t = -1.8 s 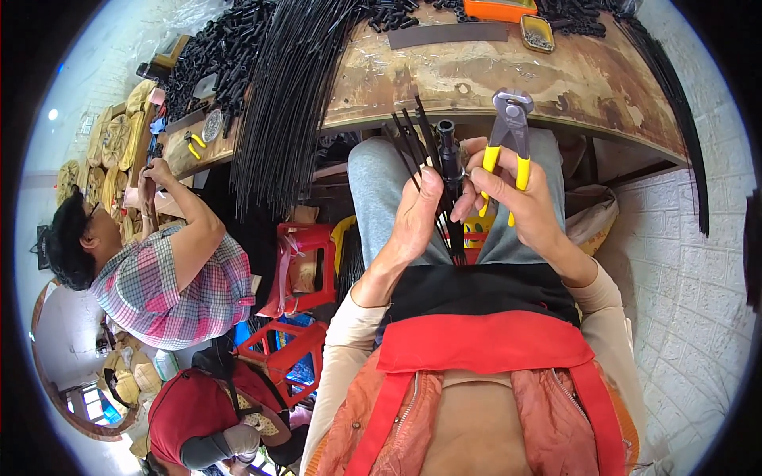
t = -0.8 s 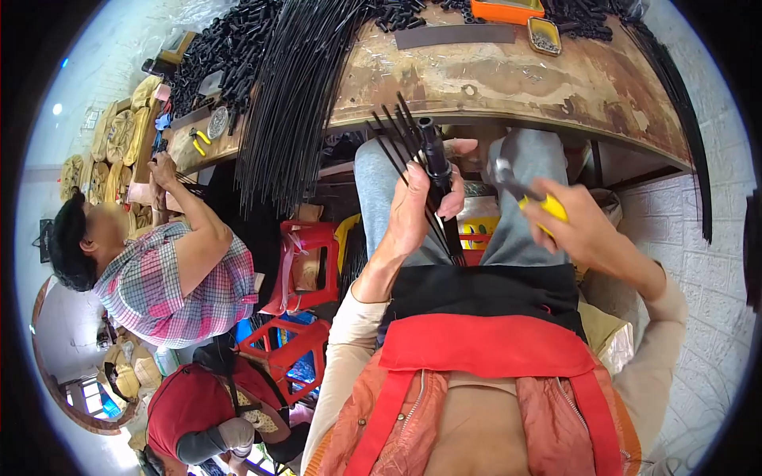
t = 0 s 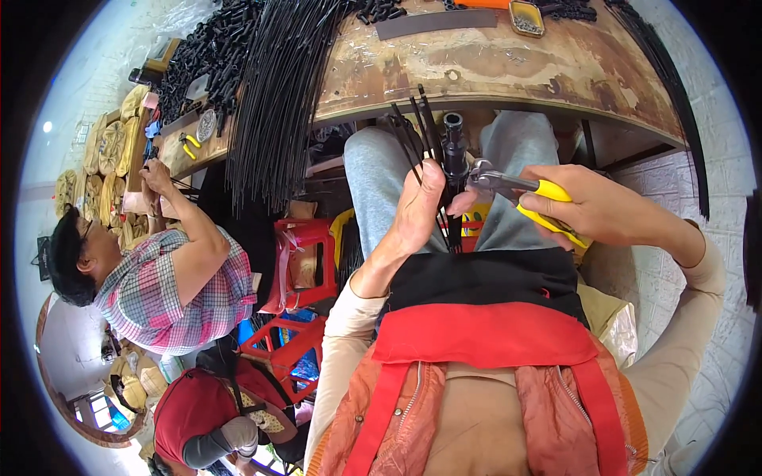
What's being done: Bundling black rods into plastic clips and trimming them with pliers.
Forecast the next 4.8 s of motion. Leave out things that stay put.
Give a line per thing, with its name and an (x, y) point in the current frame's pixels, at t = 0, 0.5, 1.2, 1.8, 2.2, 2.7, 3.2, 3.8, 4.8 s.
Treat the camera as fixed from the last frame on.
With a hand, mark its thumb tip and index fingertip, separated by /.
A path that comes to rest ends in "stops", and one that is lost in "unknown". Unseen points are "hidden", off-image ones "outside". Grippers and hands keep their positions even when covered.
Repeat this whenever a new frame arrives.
yellow-handled pliers: (530, 194) (532, 179) (595, 79) stops
bundle of black rods with plastic hub: (448, 190) (450, 184) (288, 114) (373, 134) (557, 190) (462, 204) (469, 207) (466, 197) (438, 151)
left hand: (424, 162)/(471, 191) (428, 154)/(480, 176) (170, 115)/(249, 47) (169, 121)/(215, 73) (433, 181)/(468, 181) (464, 188)/(457, 167) (476, 189)/(466, 180) (478, 179)/(472, 165) (445, 141)/(446, 126)
right hand: (523, 205)/(518, 200) (543, 199)/(531, 179) (518, 235)/(512, 221) (545, 244)/(538, 184) (655, 220)/(667, 177) (472, 184)/(469, 159) (483, 196)/(499, 175) (492, 172)/(502, 152) (455, 12)/(446, 10)

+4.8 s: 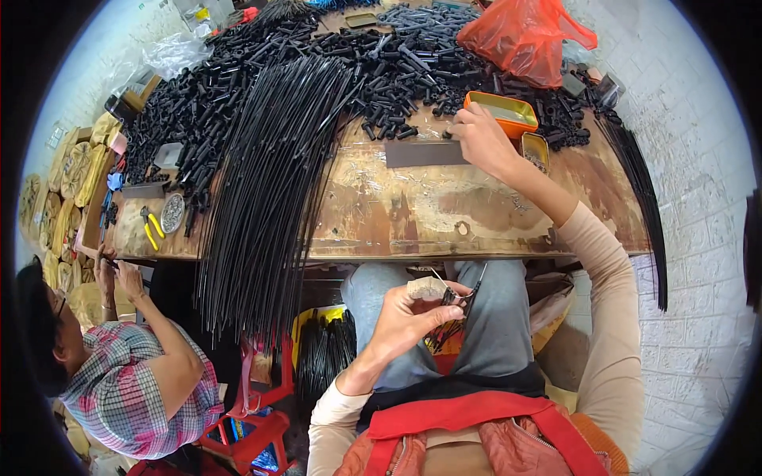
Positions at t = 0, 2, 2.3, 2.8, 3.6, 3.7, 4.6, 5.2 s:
yellow-handled pliers: (593, 235) (593, 235) (593, 235) (593, 235) (593, 235) (593, 235) (593, 235) (582, 216)
bundle of black rods with plastic hub: (450, 321) (495, 377) (497, 380) (530, 373) (516, 361) (488, 350) (447, 342) (474, 321)
black plastic cap: hidden (533, 338) (531, 342) (569, 334) (512, 315) (491, 316) (438, 297) (476, 273)
left hand: (458, 311)/(460, 294) (512, 352)/(521, 331) (516, 355)/(521, 334) (544, 348)/(545, 329) (530, 342)/(508, 311) (511, 342)/(477, 291) (461, 313)/(456, 274) (490, 288)/(486, 284)
right hand: (466, 135)/(456, 131) (547, 338)/(542, 328) (541, 352)/(546, 340) (570, 356)/(585, 339) (524, 338)/(524, 319) (480, 345)/(476, 334) (440, 331)/(461, 326) (577, 227)/(584, 207)

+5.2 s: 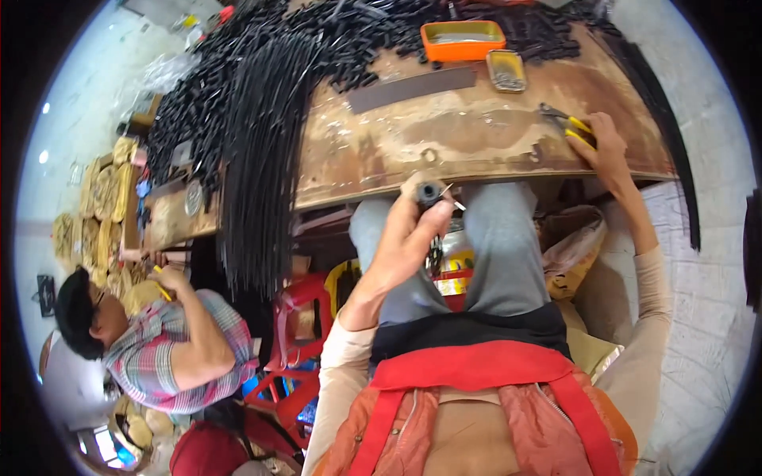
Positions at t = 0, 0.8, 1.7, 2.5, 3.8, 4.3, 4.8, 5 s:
yellow-handled pliers: (571, 126) (466, 319) (471, 327) (489, 391) (486, 364) (481, 358) (498, 356) (522, 179)
bundle of black rods with plastic hub: (435, 244) (428, 278) (420, 307) (424, 333) (424, 310) (423, 310) (431, 340) (391, 304)
black plastic cap: (429, 193) (424, 247) (419, 288) (423, 327) (425, 303) (423, 301) (427, 341) (349, 287)
left hand: (445, 207)/(445, 204) (442, 256)/(437, 249) (443, 302)/(444, 255) (440, 353)/(455, 296) (451, 321)/(446, 304) (450, 322)/(444, 306) (449, 347)/(458, 303) (354, 319)/(372, 228)
right hand: (574, 143)/(579, 120) (463, 268)/(463, 237) (503, 268)/(471, 245) (510, 385)/(497, 347) (504, 336)/(495, 316) (496, 329)/(493, 314) (495, 326)/(493, 307) (518, 187)/(518, 174)

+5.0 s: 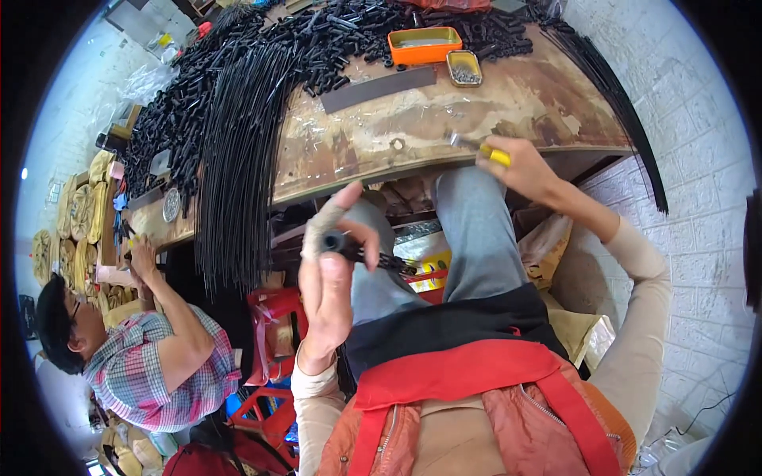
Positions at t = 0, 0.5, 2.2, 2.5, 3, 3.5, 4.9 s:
yellow-handled pliers: (486, 150) (448, 125) (485, 249) (490, 234) (437, 190) (458, 251) (559, 112)
bundle of black rods with plastic hub: (375, 257) (389, 240) (410, 271) (409, 267) (392, 265) (398, 267) (246, 236)
black plastic cap: (333, 242) (387, 231) (412, 246) (412, 242) (384, 216) (398, 226) hidden
left hand: (341, 263)/(352, 193) (389, 235)/(409, 207) (396, 258)/(431, 223) (397, 249)/(428, 218) (361, 219)/(401, 186) (378, 225)/(416, 234) (57, 259)/(68, 230)
right hand: (484, 166)/(483, 155) (466, 128)/(466, 120) (446, 247)/(448, 238) (442, 248)/(446, 235) (437, 212)/(438, 205) (465, 259)/(449, 239) (540, 118)/(541, 114)

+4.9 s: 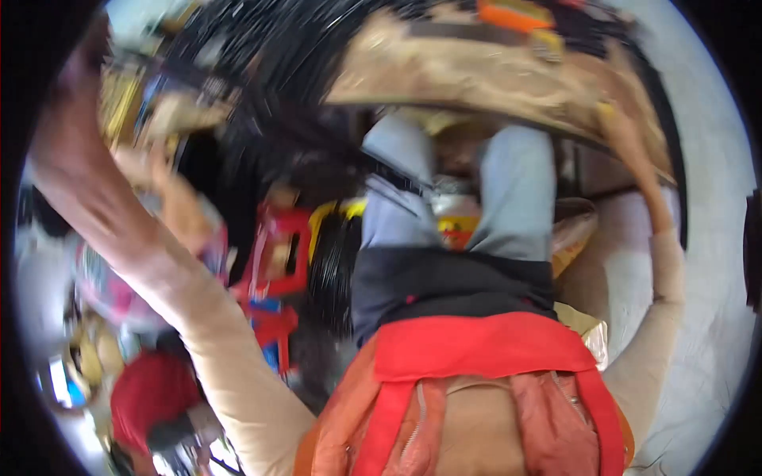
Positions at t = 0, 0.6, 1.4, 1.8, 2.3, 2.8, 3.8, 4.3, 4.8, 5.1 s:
bundle of black rods with plastic hub: (286, 125) (335, 279) hidden hidden hidden hidden hidden hidden hidden hidden
bundle of loose black rods: hidden hidden hidden (655, 128) (660, 128) (659, 70) (458, 38) (462, 103) (447, 101) (453, 107)
left hand: (77, 100)/(100, 75) (333, 235)/(325, 226) (471, 230)/(483, 218) (478, 226)/(485, 216) (456, 231)/(465, 221) (473, 215)/(483, 205) (463, 72)/(487, 84) (458, 87)/(503, 93) (447, 86)/(479, 73) (435, 76)/(471, 63)
right hand: (589, 113)/(590, 112) (590, 99)/(599, 90) (644, 142)/(646, 138) (646, 132)/(649, 130) (660, 123)/(661, 123) (660, 53)/(663, 67) outside (482, 54)/(480, 29) (488, 62)/(487, 44) (457, 126)/(482, 115)

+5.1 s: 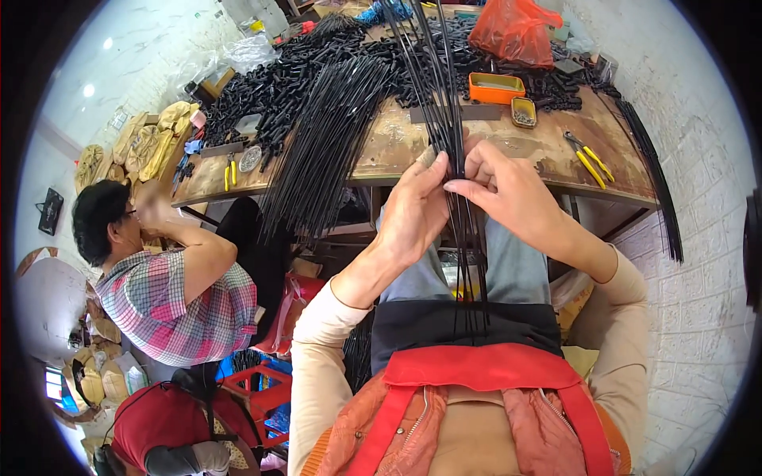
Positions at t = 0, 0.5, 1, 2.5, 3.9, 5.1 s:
bundle of loose black rods: (455, 173) (454, 179) (453, 178) (463, 112) (444, 163) (448, 164)
left hand: (440, 151)/(465, 138) (455, 160)/(474, 163) (457, 159)/(465, 151) (463, 134)/(484, 138) (428, 173)/(434, 161) (430, 174)/(432, 163)
right hand: (459, 186)/(476, 176) (471, 175)/(476, 178) (464, 184)/(468, 179) (459, 65)/(432, 67) (442, 180)/(435, 177) (445, 173)/(438, 170)

